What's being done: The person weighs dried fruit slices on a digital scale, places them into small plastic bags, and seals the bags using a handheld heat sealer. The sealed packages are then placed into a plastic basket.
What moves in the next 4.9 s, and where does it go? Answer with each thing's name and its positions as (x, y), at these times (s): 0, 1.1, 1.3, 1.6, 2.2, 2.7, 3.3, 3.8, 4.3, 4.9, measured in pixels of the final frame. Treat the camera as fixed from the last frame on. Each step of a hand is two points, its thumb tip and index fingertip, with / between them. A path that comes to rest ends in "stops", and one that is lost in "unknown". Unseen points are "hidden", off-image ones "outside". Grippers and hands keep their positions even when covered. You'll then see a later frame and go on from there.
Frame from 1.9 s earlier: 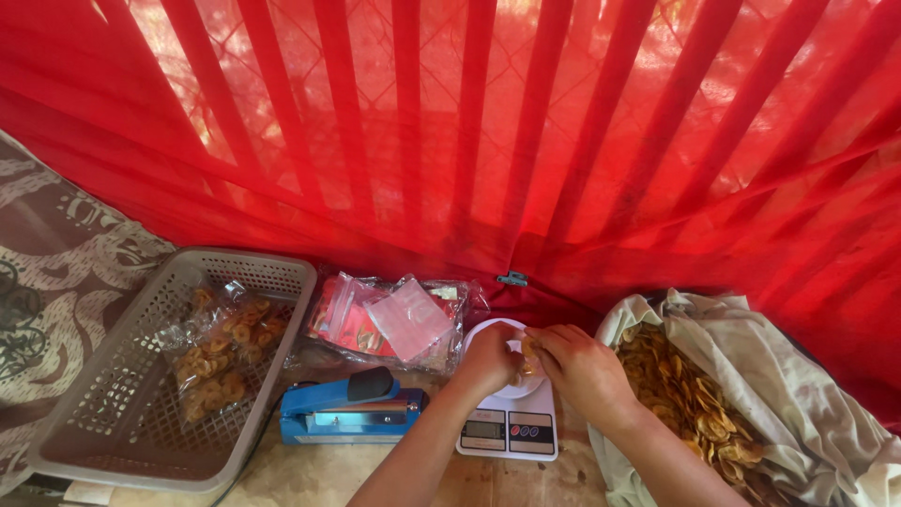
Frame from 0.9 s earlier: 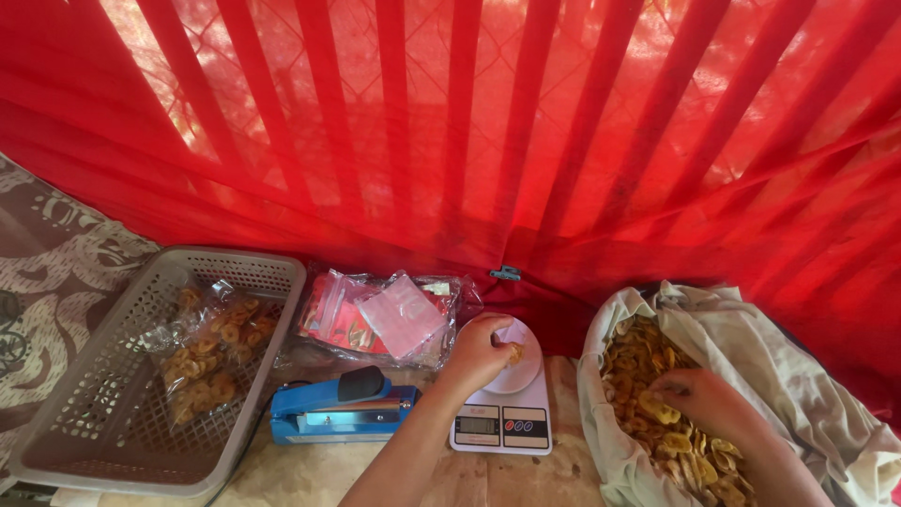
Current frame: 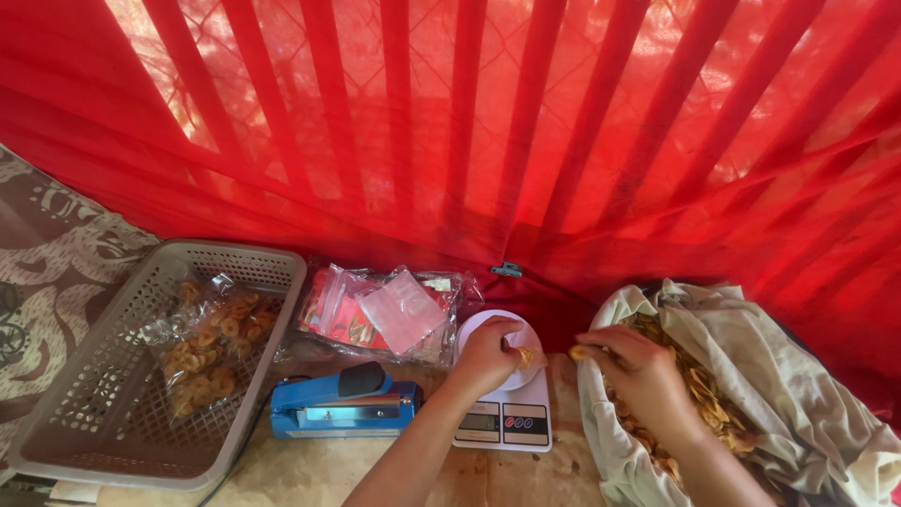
small clear plastic bag of dried fruit slices: (522, 356) (511, 357) (509, 357) (507, 358) (512, 362) (516, 362) (515, 357) (508, 344) (503, 349) (497, 346)
left hand: (520, 354)/(521, 328) (509, 378)/(521, 362) (510, 386)/(521, 374) (503, 391)/(518, 378) (505, 409)/(521, 379) (511, 345)/(516, 332) (506, 345)/(521, 326) (500, 342)/(516, 328) (480, 340)/(490, 336) (486, 369)/(499, 365)
right hand: (586, 353)/(585, 340) (645, 410)/(637, 389) (650, 404)/(647, 395) (652, 399)/(647, 385) (616, 384)/(598, 366) (616, 395)/(623, 389) (521, 347)/(531, 344) (537, 342)/(538, 337) (653, 347)/(652, 338) (591, 380)/(578, 361)

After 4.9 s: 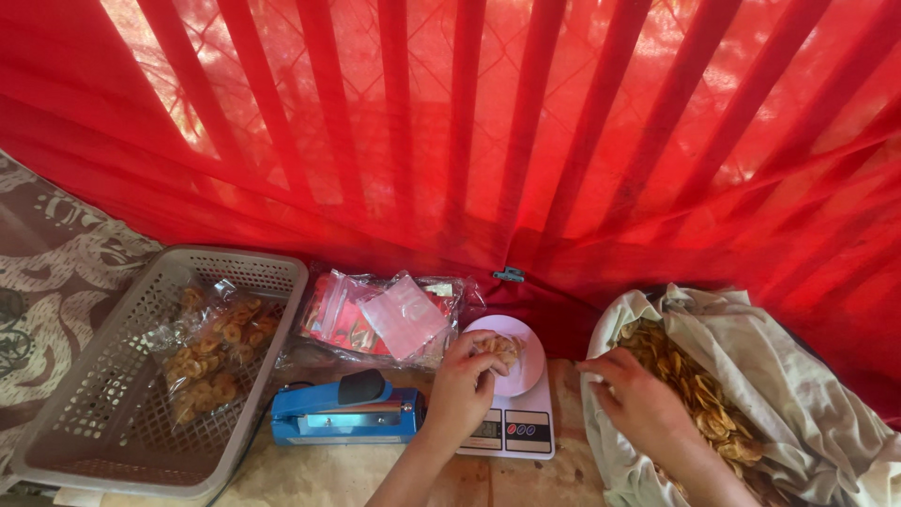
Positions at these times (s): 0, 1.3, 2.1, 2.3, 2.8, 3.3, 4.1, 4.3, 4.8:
small clear plastic bag of dried fruit slices: (500, 351) (500, 352) (500, 352) (500, 352) (500, 355) (500, 353) (500, 353) (504, 346) (524, 373)
left hand: (489, 373)/(501, 370) (473, 370)/(485, 356) (486, 388)/(502, 379) (486, 399)/(500, 389) (468, 385)/(480, 372) (465, 381)/(478, 373) (488, 406)/(501, 384) (482, 378)/(486, 353) (496, 380)/(488, 372)
right hand: (595, 386)/(582, 365) (528, 389)/(527, 372) (542, 324)/(539, 321) (545, 311)/(545, 312) (519, 379)/(528, 367) (592, 365)/(587, 345) (548, 417)/(513, 378) (540, 374)/(532, 353) (560, 377)/(558, 372)

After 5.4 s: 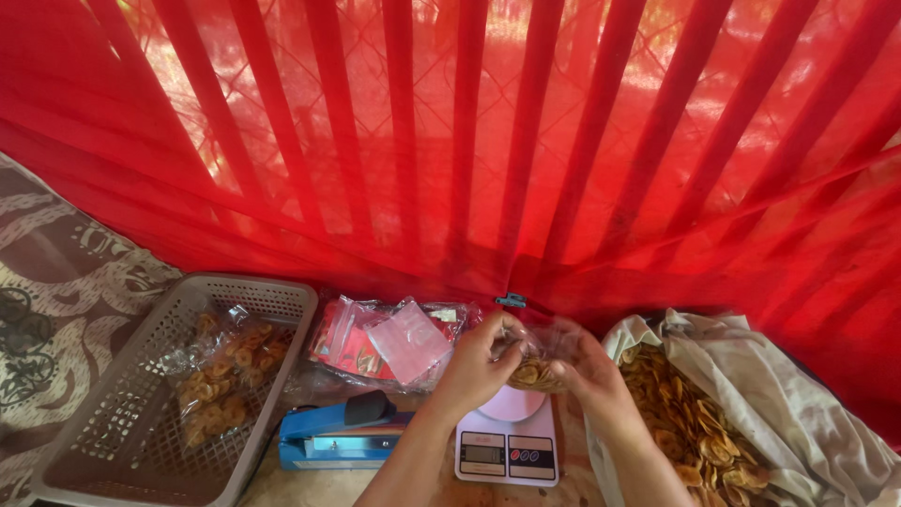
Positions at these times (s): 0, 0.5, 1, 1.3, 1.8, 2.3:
small clear plastic bag of dried fruit slices: (535, 361) (536, 343) (518, 350) (515, 361) (518, 369) (513, 385)
left hand: (525, 343)/(521, 332) (487, 348)/(496, 348) (491, 346)/(498, 346) (495, 341)/(504, 335) (484, 343)/(501, 337) (483, 353)/(499, 351)
right hand: (558, 358)/(556, 329) (581, 330)/(570, 326) (555, 346)/(542, 338) (549, 344)/(538, 343) (558, 344)/(552, 340) (542, 351)/(529, 347)

